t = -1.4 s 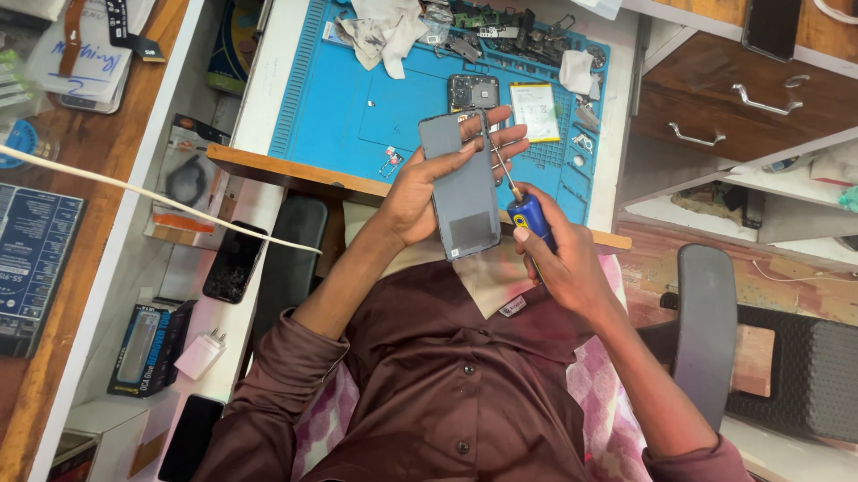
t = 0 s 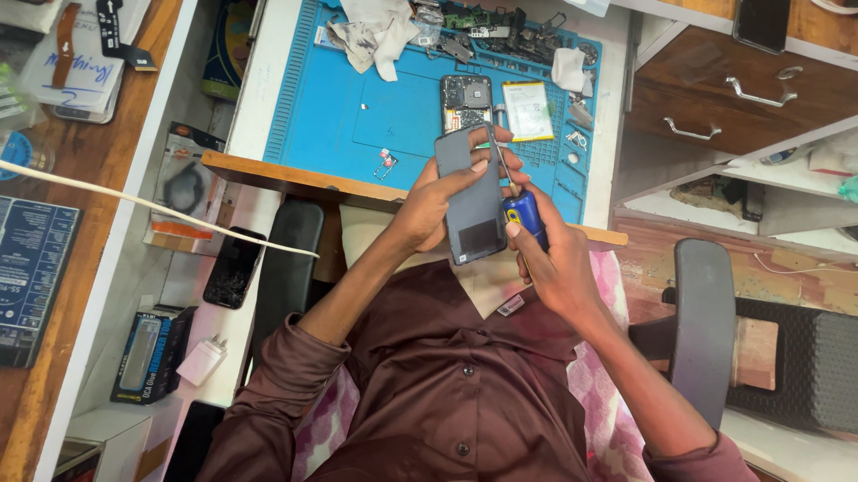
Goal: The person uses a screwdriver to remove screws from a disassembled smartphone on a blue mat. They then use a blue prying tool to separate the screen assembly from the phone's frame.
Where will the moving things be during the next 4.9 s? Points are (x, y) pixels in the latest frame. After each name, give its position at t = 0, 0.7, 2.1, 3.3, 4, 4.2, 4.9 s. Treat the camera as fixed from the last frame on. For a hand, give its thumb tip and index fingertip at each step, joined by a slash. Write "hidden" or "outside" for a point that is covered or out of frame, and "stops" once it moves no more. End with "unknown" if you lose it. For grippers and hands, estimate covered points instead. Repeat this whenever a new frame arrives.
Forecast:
gray phone back cover: (472, 194) (465, 204) (363, 135) (361, 135) (365, 140) (367, 139) (379, 135)
blue-handled tool with metal shaft: (524, 218) (548, 218) (466, 270) (474, 273) (484, 261) (487, 257) (497, 242)
left hand: (485, 164)/(506, 134) (487, 168)/(503, 122) (353, 108)/(406, 136) (358, 113)/(403, 137) (360, 114)/(403, 139) (362, 117)/(405, 141) (368, 108)/(418, 142)
right hand: (510, 226)/(516, 183) (521, 219)/(543, 176) (456, 279)/(441, 243) (465, 279)/(446, 252) (471, 265)/(457, 235) (474, 258)/(461, 226) (486, 250)/(481, 215)

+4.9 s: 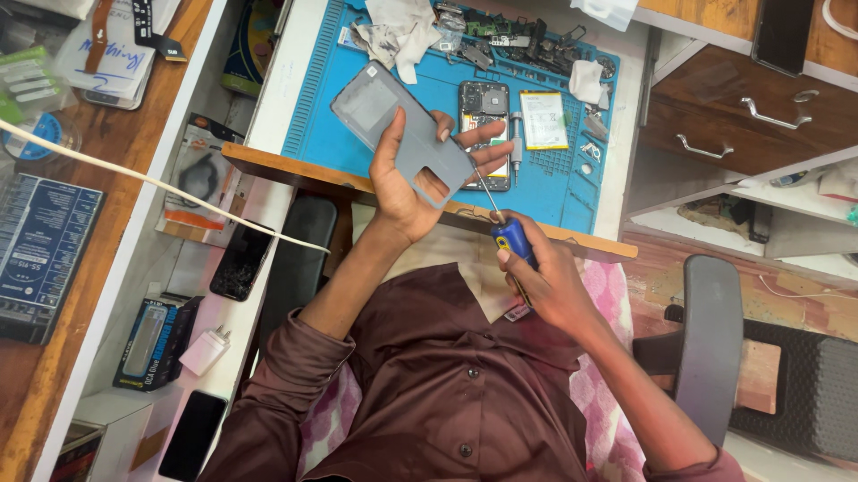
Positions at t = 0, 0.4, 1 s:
gray phone back cover: (404, 134) (415, 134) (440, 144)
left hand: (394, 106)/(442, 142) (407, 102)/(472, 139) (446, 122)/(499, 159)
right hand: (501, 253)/(497, 218) (512, 252)/(515, 209) (509, 244)/(515, 204)

